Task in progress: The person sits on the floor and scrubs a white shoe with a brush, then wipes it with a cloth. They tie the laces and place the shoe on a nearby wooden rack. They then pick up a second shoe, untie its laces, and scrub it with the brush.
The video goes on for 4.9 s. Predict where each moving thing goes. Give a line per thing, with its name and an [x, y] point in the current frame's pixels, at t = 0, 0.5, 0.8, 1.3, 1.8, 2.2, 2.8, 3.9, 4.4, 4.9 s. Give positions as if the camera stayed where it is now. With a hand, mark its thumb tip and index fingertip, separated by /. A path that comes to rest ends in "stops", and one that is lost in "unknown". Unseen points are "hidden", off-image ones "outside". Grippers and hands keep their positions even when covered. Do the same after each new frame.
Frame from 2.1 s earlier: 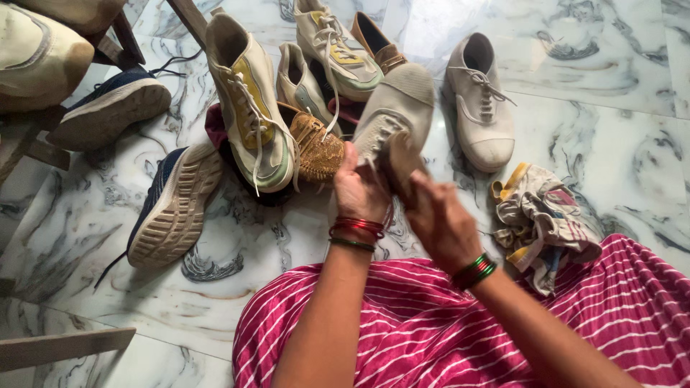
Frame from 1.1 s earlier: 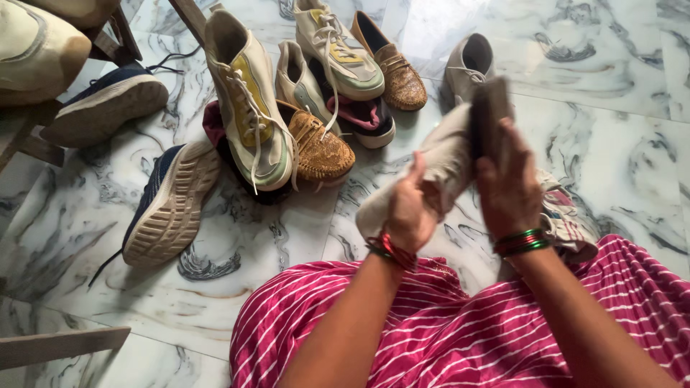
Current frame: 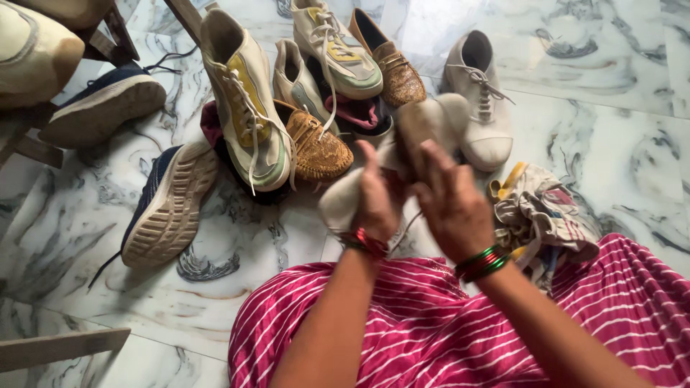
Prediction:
white lace-up shoe: [390, 162] [414, 178] [377, 170] [411, 178] [378, 190] [397, 185] [383, 172] [395, 178] [392, 174] [401, 180]
wooden shoe brush: [418, 143] [500, 119] [401, 144] [503, 122] [386, 152] [468, 146] [480, 164] [505, 162] [511, 168] [536, 169]
patterned cloth rag: [541, 223] [541, 223] [541, 223] [541, 223] [541, 223] [541, 223] [541, 223] [541, 223] [564, 206] [608, 174]
left hand: [359, 149]/[409, 139] [417, 157]/[456, 169] [370, 152]/[412, 144] [453, 201]/[452, 171] [422, 196]/[417, 172] [414, 193]/[408, 178] [411, 175]/[412, 183] [395, 166]/[402, 166] [416, 178]/[416, 191] [421, 178]/[416, 195]
right hand: [417, 190]/[432, 146] [496, 146]/[521, 105] [408, 191]/[419, 146] [498, 138]/[518, 100] [396, 198]/[399, 150] [467, 174]/[482, 141] [477, 189]/[493, 158] [504, 196]/[516, 160] [531, 195]/[570, 181] [612, 175]/[616, 156]

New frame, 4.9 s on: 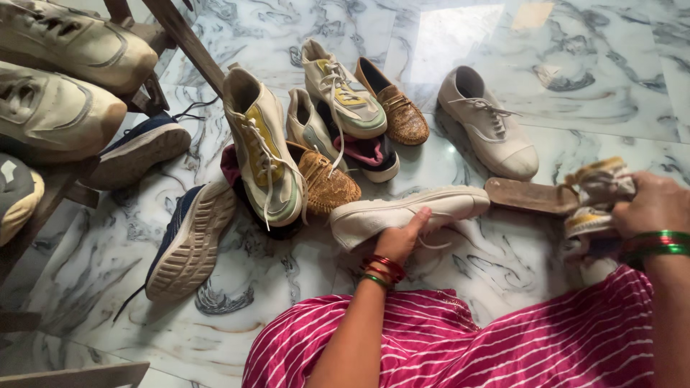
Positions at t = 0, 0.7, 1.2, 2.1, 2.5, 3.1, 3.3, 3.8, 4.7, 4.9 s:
white lace-up shoe: [408, 213] [402, 228] [404, 227] [411, 228] stops
patterned cloth rag: [596, 210] [479, 215] [481, 250] [549, 279] [552, 289] [545, 279] [538, 275] [579, 298] [547, 287] [546, 285]
left hand: [426, 211]/[423, 227] [425, 227]/[421, 245] [425, 227]/[414, 252] [425, 227]/[414, 255] [420, 228]/[410, 251] [408, 226]/[404, 236] stops
right hand: [619, 202]/[621, 183] [453, 223]/[439, 207] [457, 223]/[447, 210] [482, 238]/[478, 216] [486, 232]/[485, 215] [498, 237]/[500, 223] [500, 238]/[502, 221] [476, 225]/[483, 217] [502, 229]/[505, 222] [507, 231]/[504, 223]

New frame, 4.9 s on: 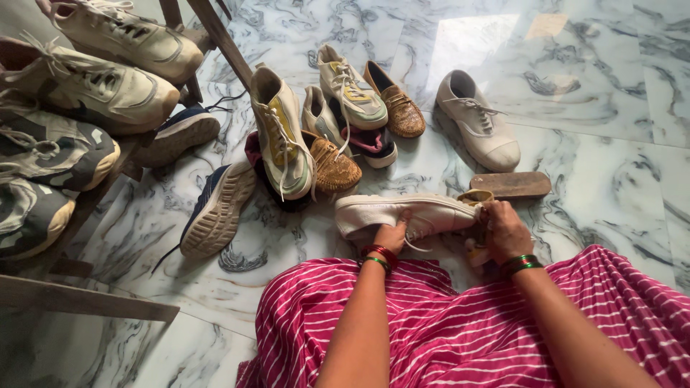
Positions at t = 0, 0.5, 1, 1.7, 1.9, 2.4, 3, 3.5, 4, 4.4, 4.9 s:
white lace-up shoe: [406, 216] [414, 214] [442, 219] [442, 182] [438, 186] [434, 186] [433, 185] [428, 196] [424, 187] [421, 192] [425, 195]
patterned cloth rag: [477, 226] [489, 235] [517, 269] [465, 254] [468, 245] [434, 241] [434, 236] [452, 226] [422, 227] [442, 226] [471, 217]
left hand: [408, 211]/[404, 219] [420, 212]/[415, 223] [469, 228]/[439, 227] [435, 208]/[422, 174] [427, 226]/[399, 191] [407, 230]/[400, 196] [412, 229]/[406, 196] [390, 227]/[399, 194] [396, 223]/[400, 192] [395, 223]/[399, 195] [387, 223]/[401, 197]
right hand: [489, 217]/[486, 209] [482, 206]/[488, 201] [476, 239]/[478, 242] [445, 226]/[445, 221] [456, 214]/[460, 207] [414, 212]/[421, 203] [424, 206]/[431, 197] [452, 197]/[452, 188] [417, 216]/[405, 203] [445, 199]/[431, 191] [477, 184]/[477, 176]

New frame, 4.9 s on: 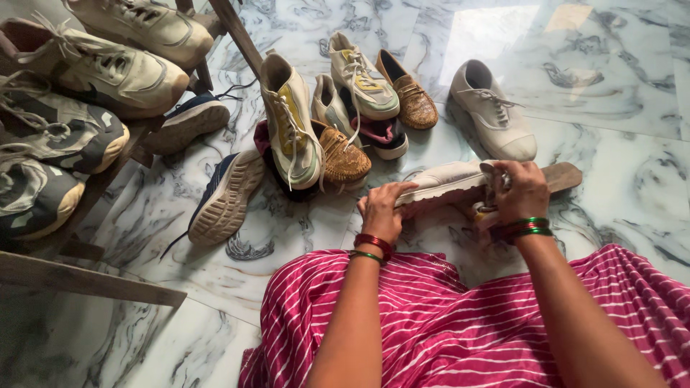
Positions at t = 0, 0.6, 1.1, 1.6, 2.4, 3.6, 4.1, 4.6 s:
patterned cloth rag: [487, 207] [454, 212] [469, 211] [484, 209] [477, 208] [482, 208] [465, 210] [468, 214]
left hand: [400, 212]/[415, 185] [421, 193]/[417, 192] stops
right hand: [495, 173]/[495, 165] [436, 189]/[442, 184] [462, 188]/[459, 180] [485, 177]/[487, 175] [468, 187]/[470, 180] [492, 170]/[497, 167] [460, 181]/[465, 177] [476, 176]/[482, 171]

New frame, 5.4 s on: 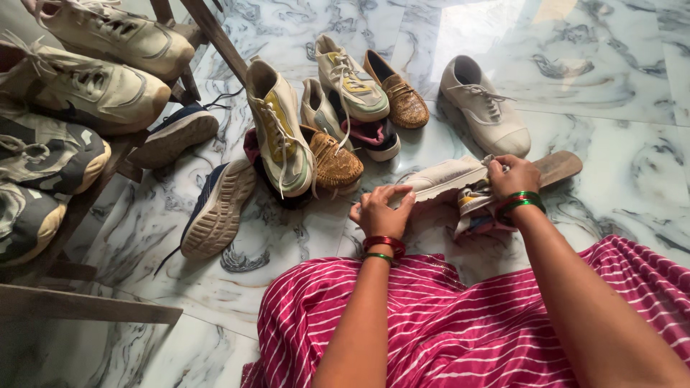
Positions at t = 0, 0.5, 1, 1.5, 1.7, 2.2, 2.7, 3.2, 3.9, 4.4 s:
white lace-up shoe: [439, 182] [436, 181] [436, 180] [434, 170] [436, 162] [398, 161] [394, 171] [390, 170] [389, 169] [387, 180]
patterned cloth rag: [478, 207] [479, 200] [483, 197] [482, 184] [481, 178] [425, 189] [411, 204] [414, 200] [425, 203] [436, 208]
left hand: [414, 195]/[409, 191] [403, 197]/[397, 191] [398, 198]/[392, 191] [392, 198]/[388, 194] [394, 200]/[389, 192] [393, 192]/[389, 195] [376, 127]/[375, 134] [368, 125]/[378, 143] [372, 128]/[383, 137] [368, 135]/[373, 136]
right hand: [492, 162]/[497, 160] [498, 158]/[502, 157] [499, 160]/[498, 161] [500, 141]/[495, 143] [504, 122]/[503, 121] [412, 123]/[414, 118] [395, 144]/[399, 131] [398, 140]/[397, 127] [406, 137]/[409, 126] [423, 165]/[422, 158]

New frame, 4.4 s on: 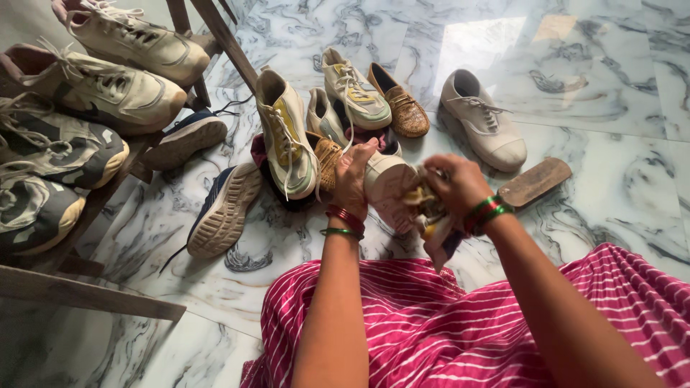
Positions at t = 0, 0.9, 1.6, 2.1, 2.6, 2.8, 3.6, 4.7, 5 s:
white lace-up shoe: [388, 185] [380, 190] [373, 194] [371, 196] [370, 202] [371, 200] [367, 204] [364, 206] [368, 196]
patterned cloth rag: [434, 213] [435, 217] [431, 218] [433, 219] [454, 182] [439, 211] [440, 239] [441, 252] [453, 255]
left hand: [371, 143]/[376, 144] [355, 152]/[356, 156] [339, 157]/[346, 161] [333, 158]/[341, 162] [328, 164]/[337, 168] [329, 166]/[342, 170] [316, 171]/[331, 170] [309, 176]/[323, 175] [313, 163]/[335, 161]
right hand: [423, 172]/[422, 166] [427, 180]/[421, 174] [427, 185]/[422, 180] [428, 189]/[426, 182] [460, 146]/[459, 139] [432, 178]/[432, 173] [430, 206]/[427, 199] [426, 229]/[428, 229] [431, 240]/[435, 223]

